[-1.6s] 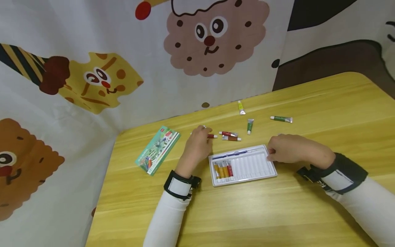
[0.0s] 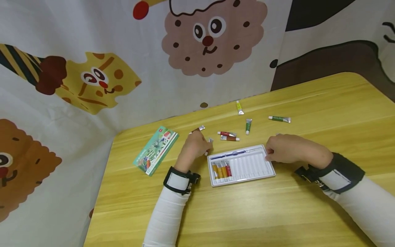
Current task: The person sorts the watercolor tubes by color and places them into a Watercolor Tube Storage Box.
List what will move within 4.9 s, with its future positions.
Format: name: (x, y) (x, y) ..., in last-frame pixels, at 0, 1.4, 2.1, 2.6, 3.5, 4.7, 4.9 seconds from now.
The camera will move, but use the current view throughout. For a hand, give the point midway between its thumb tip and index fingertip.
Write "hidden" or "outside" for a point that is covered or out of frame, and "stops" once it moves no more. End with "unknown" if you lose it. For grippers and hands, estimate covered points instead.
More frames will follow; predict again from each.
red paint tube: (209, 146) (225, 160) (229, 168) (233, 170) stops
left hand: (210, 148) (227, 161) (233, 171) stops

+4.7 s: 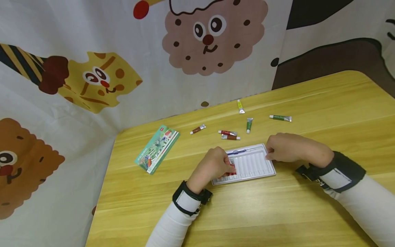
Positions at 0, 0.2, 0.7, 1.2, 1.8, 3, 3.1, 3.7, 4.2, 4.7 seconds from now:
red paint tube: (226, 132) (226, 132) (226, 132) (226, 132) (230, 133) (226, 141) (227, 146) (235, 167) (237, 168) (238, 168)
left hand: (235, 173) (234, 173) (235, 172) (235, 139) (230, 133) (226, 144) (227, 149) (234, 170) (235, 171) (237, 171)

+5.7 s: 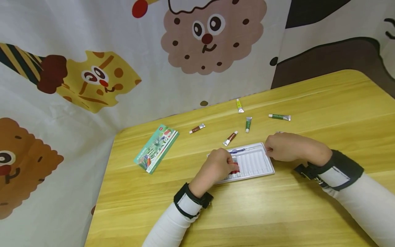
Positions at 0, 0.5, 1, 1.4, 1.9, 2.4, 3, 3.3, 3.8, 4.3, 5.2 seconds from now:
brown paint tube: (197, 128) (197, 128) (197, 128) (197, 128) (199, 127) (201, 126) (199, 131) (202, 132) (213, 142) (230, 159) (238, 166)
left hand: (238, 171) (238, 171) (238, 171) (233, 158) (209, 127) (205, 123) (202, 130) (206, 132) (216, 145) (231, 162) (239, 169)

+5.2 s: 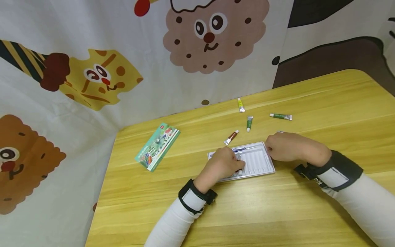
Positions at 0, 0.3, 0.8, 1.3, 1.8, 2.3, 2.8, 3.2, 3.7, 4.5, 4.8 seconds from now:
reddish-brown paint tube: (232, 137) (232, 137) (232, 137) (232, 137) (232, 137) (232, 137) (232, 137) (233, 136) (229, 132) (239, 145) (241, 144)
left hand: (240, 168) (241, 168) (242, 171) (242, 170) (241, 170) (235, 148) (234, 135) (233, 142) (230, 138) (241, 146) (229, 145)
right hand: (270, 156) (271, 156) (271, 156) (271, 156) (271, 156) (270, 156) (271, 156) (271, 156) (269, 150) (242, 150) (243, 150)

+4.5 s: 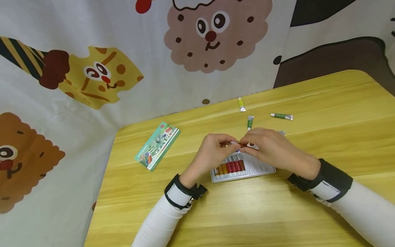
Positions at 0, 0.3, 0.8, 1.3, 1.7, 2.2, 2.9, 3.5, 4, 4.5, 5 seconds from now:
reddish-brown paint tube: (240, 145) (242, 144) (243, 148) (245, 155) (246, 162) stops
left hand: (242, 146) (230, 145) (212, 167) (210, 171) stops
right hand: (243, 150) (244, 150) (246, 154) (246, 158) (246, 165) (247, 167) (251, 168) (250, 167) (276, 131) (283, 143) (285, 145)

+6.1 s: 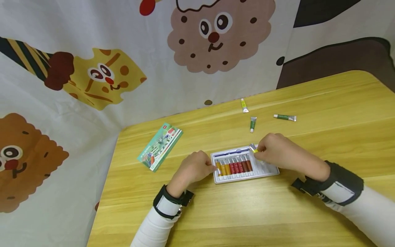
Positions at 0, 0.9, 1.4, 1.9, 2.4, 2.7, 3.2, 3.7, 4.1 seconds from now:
lemon yellow paint tube: (256, 152) (253, 164) stops
right hand: (260, 159) (254, 166) (258, 167) (258, 169) (257, 169) (257, 166) (249, 117) (250, 109) (253, 109)

